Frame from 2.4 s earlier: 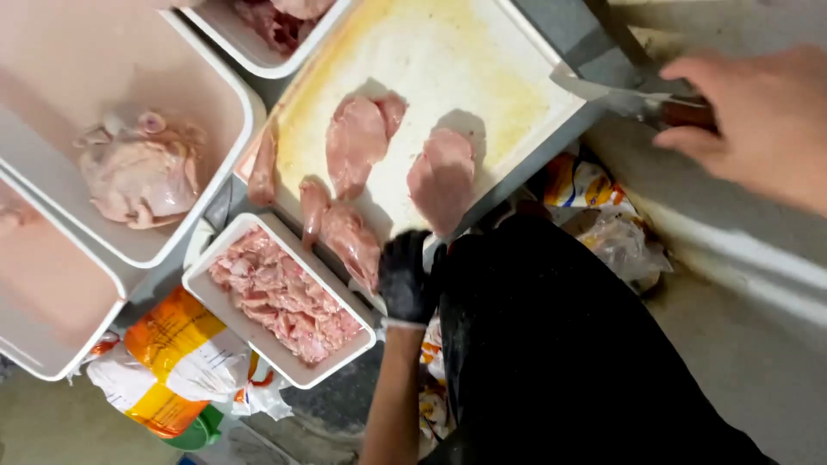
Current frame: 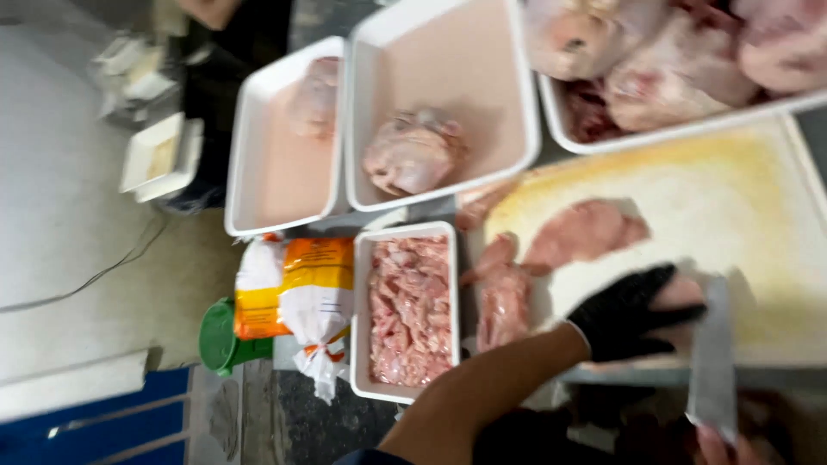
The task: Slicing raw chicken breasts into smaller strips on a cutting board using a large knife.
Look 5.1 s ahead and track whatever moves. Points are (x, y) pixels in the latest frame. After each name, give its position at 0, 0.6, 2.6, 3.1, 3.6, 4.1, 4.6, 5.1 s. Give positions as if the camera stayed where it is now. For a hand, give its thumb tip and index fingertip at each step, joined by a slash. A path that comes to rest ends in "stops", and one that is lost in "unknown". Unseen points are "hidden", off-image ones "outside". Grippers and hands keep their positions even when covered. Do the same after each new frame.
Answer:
large chef's knife: (712, 368) (710, 364) (655, 392) (638, 374) (625, 377) (546, 453) (631, 357) (584, 362)
thick raw chicken breast: (675, 304) (665, 323) stops
right hand: (702, 421)/(701, 444) (711, 428)/(711, 444) (656, 432)/(664, 432) (632, 393)/(635, 414) (621, 396)/(626, 419) outside (636, 427)/(633, 443) (594, 417)/(600, 426)

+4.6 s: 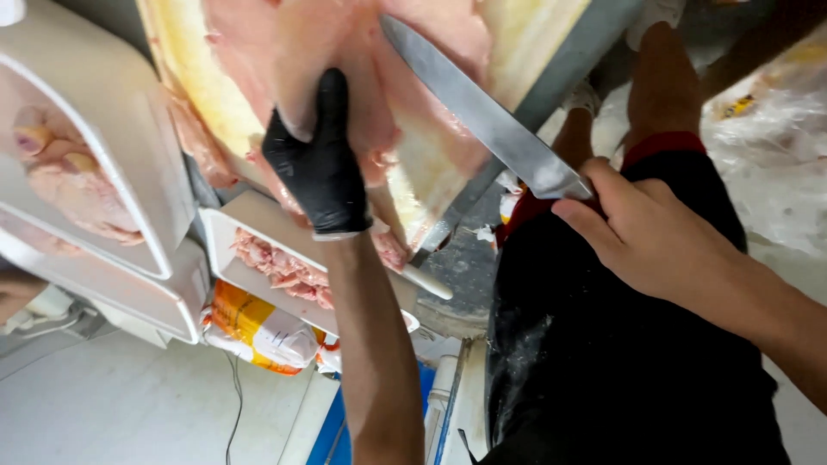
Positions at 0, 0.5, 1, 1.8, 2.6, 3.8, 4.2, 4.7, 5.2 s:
large chef's knife: (498, 123) (463, 185) (583, 86) (673, 12) (517, 29) (502, 136) (496, 151) (497, 174) (530, 177)
thick raw chicken breast: (433, 71) (433, 71) (433, 71) outside outside stops
thin raw chicken slice: (320, 71) (289, 82) (242, 33) stops
left hand: (332, 73)/(335, 91) (285, 98)/(285, 101) (414, 69)/outside (414, 110)/(397, 147) (472, 17)/outside (465, 14)/outside (472, 31)/outside outside outside
right hand: (561, 207)/(579, 214) (516, 238)/(535, 230) (615, 202)/(616, 201) (662, 169)/(666, 167) (564, 135)/(589, 157) (515, 177)/(538, 179) (510, 192)/(533, 180) (546, 219)/(558, 215) (574, 207)/(584, 198)

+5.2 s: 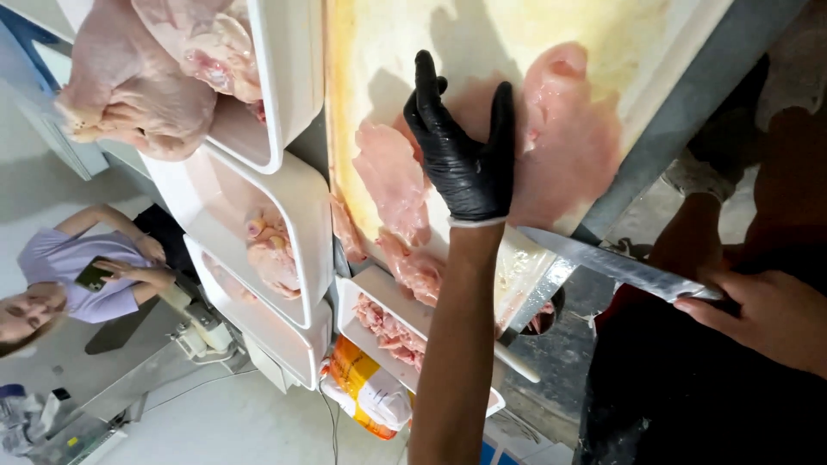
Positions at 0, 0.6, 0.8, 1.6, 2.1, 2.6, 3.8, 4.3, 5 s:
large chef's knife: (627, 270) (635, 268) (635, 271) (670, 255) (658, 257) (659, 258) (649, 262) (613, 250) (536, 250)
thick raw chicken breast: (565, 136) (571, 129) (573, 137) (394, 153) (394, 163) hidden (378, 155) stops
flat raw chicken fillet: (403, 209) (403, 209) (403, 209) (403, 209) (408, 215) hidden (409, 187) stops
small raw chicken tender: (393, 251) (393, 251) (393, 251) (393, 251) (393, 251) hidden (380, 229) (470, 231) (470, 231)
left hand: (498, 91)/(416, 61) (566, 164)/(502, 130) (572, 166)/(514, 135) (383, 196)/(345, 184) (412, 181)/(367, 167) unknown
right hand: (680, 305)/(694, 295) (708, 307)/(733, 303) (708, 308)/(734, 305) (723, 297)/(747, 293) (713, 297)/(748, 295) (714, 299)/(746, 295) (716, 312)/(714, 284) (683, 313)/(665, 252) (620, 315)/(571, 259)

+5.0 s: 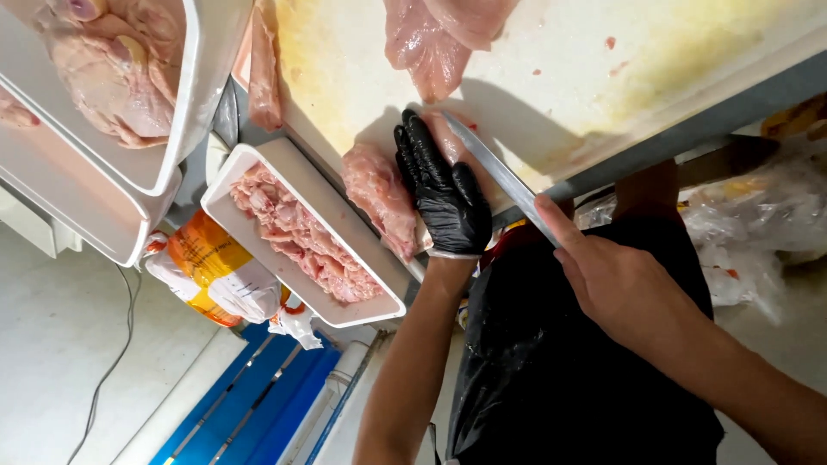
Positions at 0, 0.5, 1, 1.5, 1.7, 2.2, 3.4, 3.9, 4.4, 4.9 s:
large chef's knife: (510, 185) (486, 161) (501, 171) (516, 192) (499, 187) (514, 242) (759, 323) outside outside outside
small raw chicken tender: (452, 139) (452, 139) (452, 139) (452, 139) (444, 138) (460, 147) (439, 153) (395, 385) (447, 269) (491, 169)
left hand: (457, 165)/(415, 127) (462, 161)/(413, 124) (469, 162)/(415, 122) (470, 157)/(413, 122) (475, 141)/(413, 116) (479, 129)/(450, 134) (430, 126)/(421, 100) (310, 165)/(432, 167) outside (520, 82)/(477, 85)
right hand: (562, 263)/(545, 205) (536, 235)/(520, 180) (549, 244)/(533, 185) (565, 261)/(548, 211) (576, 262)/(529, 216) (623, 343)/(570, 272) outside/(799, 262) outside outside outside

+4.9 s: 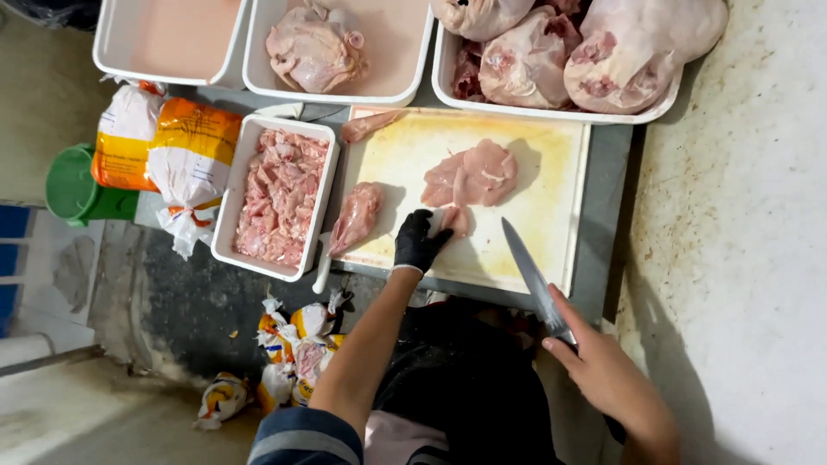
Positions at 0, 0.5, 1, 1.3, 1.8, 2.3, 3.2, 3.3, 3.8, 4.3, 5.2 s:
large chef's knife: (538, 284) (545, 287) (558, 284) (552, 289) (553, 279) (564, 285) (576, 284) (575, 288) (568, 289) (568, 284) (576, 286)
small raw chicken tender: (454, 222) (448, 230) (441, 238) (457, 231) (457, 231) (457, 231) (457, 231) (457, 231) (480, 237) hidden hidden
left hand: (452, 230)/(434, 217) (455, 208)/(449, 205) (494, 230)/(468, 239) (488, 231)/(480, 210) (467, 245)/(466, 208) (505, 239)/(504, 208) (477, 251)/(450, 206) (472, 261)/(451, 218) (477, 259)/(491, 230) (500, 191)/(504, 149) (386, 175)/(369, 174)
right hand: (546, 339)/(549, 282) (552, 342)/(556, 281) (565, 338)/(572, 280) (560, 340)/(566, 284) (564, 339)/(568, 285) (567, 334)/(580, 289) (580, 335)/(593, 288) (578, 337)/(591, 290) (574, 342)/(584, 294) (576, 337)/(584, 292) (583, 339)/(591, 294)

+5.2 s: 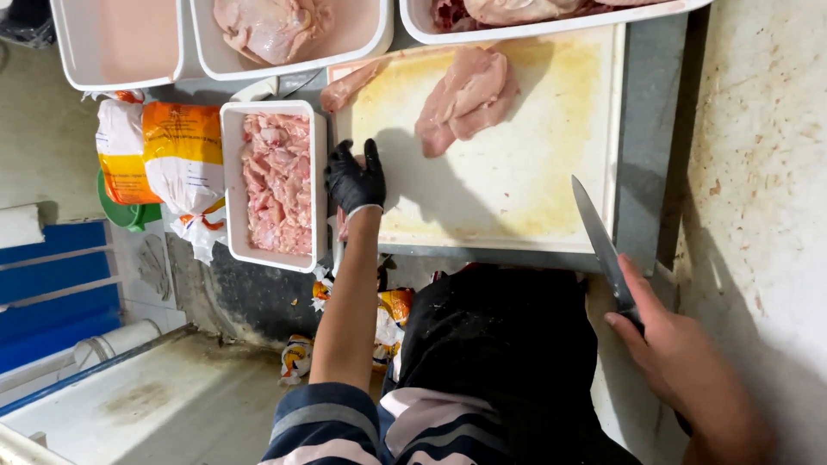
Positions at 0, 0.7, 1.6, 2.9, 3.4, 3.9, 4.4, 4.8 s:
large chef's knife: (605, 252) (611, 261) (570, 252) (431, 238) (432, 233) (431, 239) (422, 238) (427, 249)
tapered raw chicken piece: (346, 207) (421, 191) (427, 189) (445, 193) (448, 190) (434, 199) (425, 214) (428, 201)
left hand: (376, 142)/(359, 143) (501, 237)/(481, 202) (468, 234)/(490, 215) (414, 219)/(408, 201) (415, 220)/(410, 203) (406, 222)/(406, 209) (403, 230)/(399, 215) (399, 221)/(396, 215)
right hand: (614, 317)/(625, 258) (618, 323)/(631, 265) (580, 314)/(592, 260) (434, 278)/(454, 273) (438, 269)/(457, 278) (445, 267)/(462, 285) (435, 259)/(451, 276) (444, 274)/(457, 285)

